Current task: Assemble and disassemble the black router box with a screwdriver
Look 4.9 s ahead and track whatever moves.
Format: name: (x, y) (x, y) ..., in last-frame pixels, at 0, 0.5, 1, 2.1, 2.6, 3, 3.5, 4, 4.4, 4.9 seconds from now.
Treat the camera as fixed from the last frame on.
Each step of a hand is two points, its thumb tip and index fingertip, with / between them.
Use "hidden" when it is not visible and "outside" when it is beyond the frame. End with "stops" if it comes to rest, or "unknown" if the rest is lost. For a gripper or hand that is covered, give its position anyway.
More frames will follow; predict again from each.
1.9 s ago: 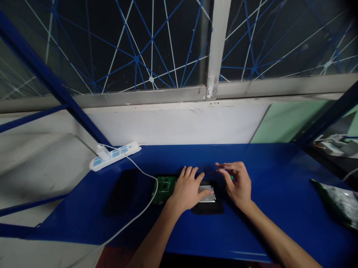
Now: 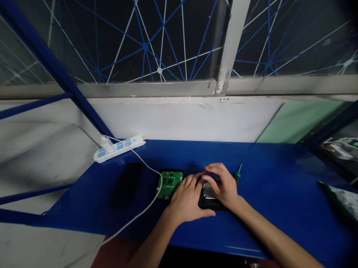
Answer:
red and clear handled screwdriver: (206, 173) (205, 174) (207, 174) (202, 174) (203, 174) (205, 175) (206, 179) stops

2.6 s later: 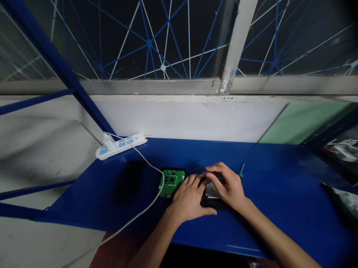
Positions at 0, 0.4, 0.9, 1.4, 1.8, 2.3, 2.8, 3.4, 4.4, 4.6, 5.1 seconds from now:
red and clear handled screwdriver: (206, 173) (208, 174) (209, 178) (211, 180) (211, 178) (211, 179) stops
right hand: (208, 176)/(206, 171) (208, 177)/(209, 170) (210, 182)/(208, 174) (215, 178)/(211, 171) (214, 179)/(214, 169) (212, 182)/(210, 172) (219, 180)/(212, 173) (215, 181)/(211, 174) (220, 178)/(213, 169) stops

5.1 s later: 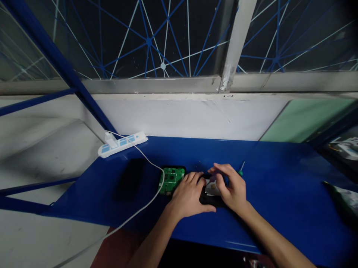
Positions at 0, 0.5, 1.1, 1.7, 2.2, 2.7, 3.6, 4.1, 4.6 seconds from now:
red and clear handled screwdriver: (213, 178) (214, 177) (214, 177) (214, 175) (227, 164) (232, 163) (257, 175) (283, 230) (283, 230)
left hand: (216, 214)/(208, 184) (216, 214)/(208, 185) (216, 214)/(208, 185) (215, 215)/(207, 185) (216, 214)/(207, 188) (224, 189)/(217, 172) (213, 209)/(211, 182) (212, 209)/(211, 187) (213, 216)/(212, 189)
right hand: (218, 177)/(213, 167) (219, 176)/(213, 168) (218, 175)/(212, 165) (219, 175)/(215, 164) (234, 158)/(234, 149) (234, 156)/(233, 149) (251, 168)/(251, 165) (223, 194)/(224, 180) (216, 207)/(216, 187)

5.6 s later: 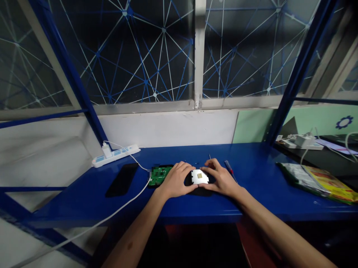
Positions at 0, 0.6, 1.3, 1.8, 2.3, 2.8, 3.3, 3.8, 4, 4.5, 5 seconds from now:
silver metal plate with yellow pad: (200, 177) (198, 175) (198, 175) (200, 173) (200, 174) (197, 174) (198, 173) (198, 173) (198, 173) (199, 174) (202, 170)
left hand: (197, 186)/(197, 170) (194, 182)/(195, 168) (196, 182)/(197, 168) (201, 179)/(201, 167) (205, 183)/(202, 167) (199, 181)/(197, 168) (198, 181)/(194, 167) (198, 181)/(194, 167) (198, 181)/(194, 167) (196, 179)/(199, 167) (206, 180)/(202, 164)
right hand: (202, 185)/(201, 170) (202, 183)/(201, 167) (202, 182)/(201, 168) (201, 184)/(203, 162) (201, 183)/(199, 168) (201, 181)/(201, 167) (204, 180)/(201, 165) (203, 179)/(201, 165) (203, 180)/(201, 165) (202, 182)/(202, 167) (200, 187)/(201, 163)

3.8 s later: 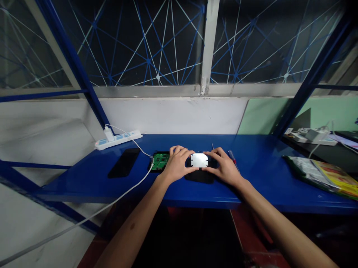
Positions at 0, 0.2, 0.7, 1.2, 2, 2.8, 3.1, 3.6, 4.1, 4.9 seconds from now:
silver metal plate with yellow pad: (199, 161) (199, 161) (200, 161) (204, 157) (200, 162) (199, 161) (199, 165) (199, 167) stops
left hand: (198, 169)/(195, 155) (199, 168)/(196, 155) (197, 167)/(200, 155) (207, 168)/(204, 152) (200, 171)/(201, 156) (197, 168)/(198, 155) (197, 172)/(197, 159) (197, 174)/(198, 163) (195, 174)/(198, 164) (198, 173)/(199, 163)
right hand: (204, 167)/(203, 153) (204, 167)/(203, 153) (203, 170)/(204, 154) (200, 174)/(203, 151) (201, 170)/(202, 156) (203, 168)/(203, 154) (202, 171)/(202, 160) (202, 173)/(203, 164) (201, 173)/(202, 163) (219, 146)/(219, 147)

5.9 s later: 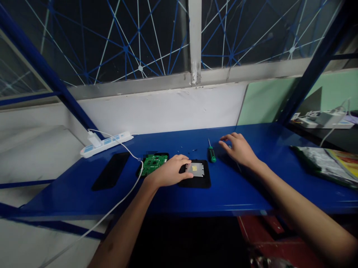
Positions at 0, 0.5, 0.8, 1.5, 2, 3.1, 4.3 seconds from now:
red and clear handled screwdriver: (237, 163) (237, 163) (237, 163) (232, 149) (210, 145) (211, 150) (210, 152)
left hand: (193, 175)/(194, 166) (192, 178)/(193, 167) (193, 178)/(194, 166) (197, 193)/(192, 169) (198, 194)/(192, 169) (208, 182)/(200, 163) (207, 181)/(203, 167)
right hand: (220, 142)/(219, 141) (200, 180)/(197, 165) (199, 180)/(196, 166) (226, 141)/(224, 136) (215, 140)/(222, 136) (216, 139)/(218, 134) (215, 140)/(218, 136)

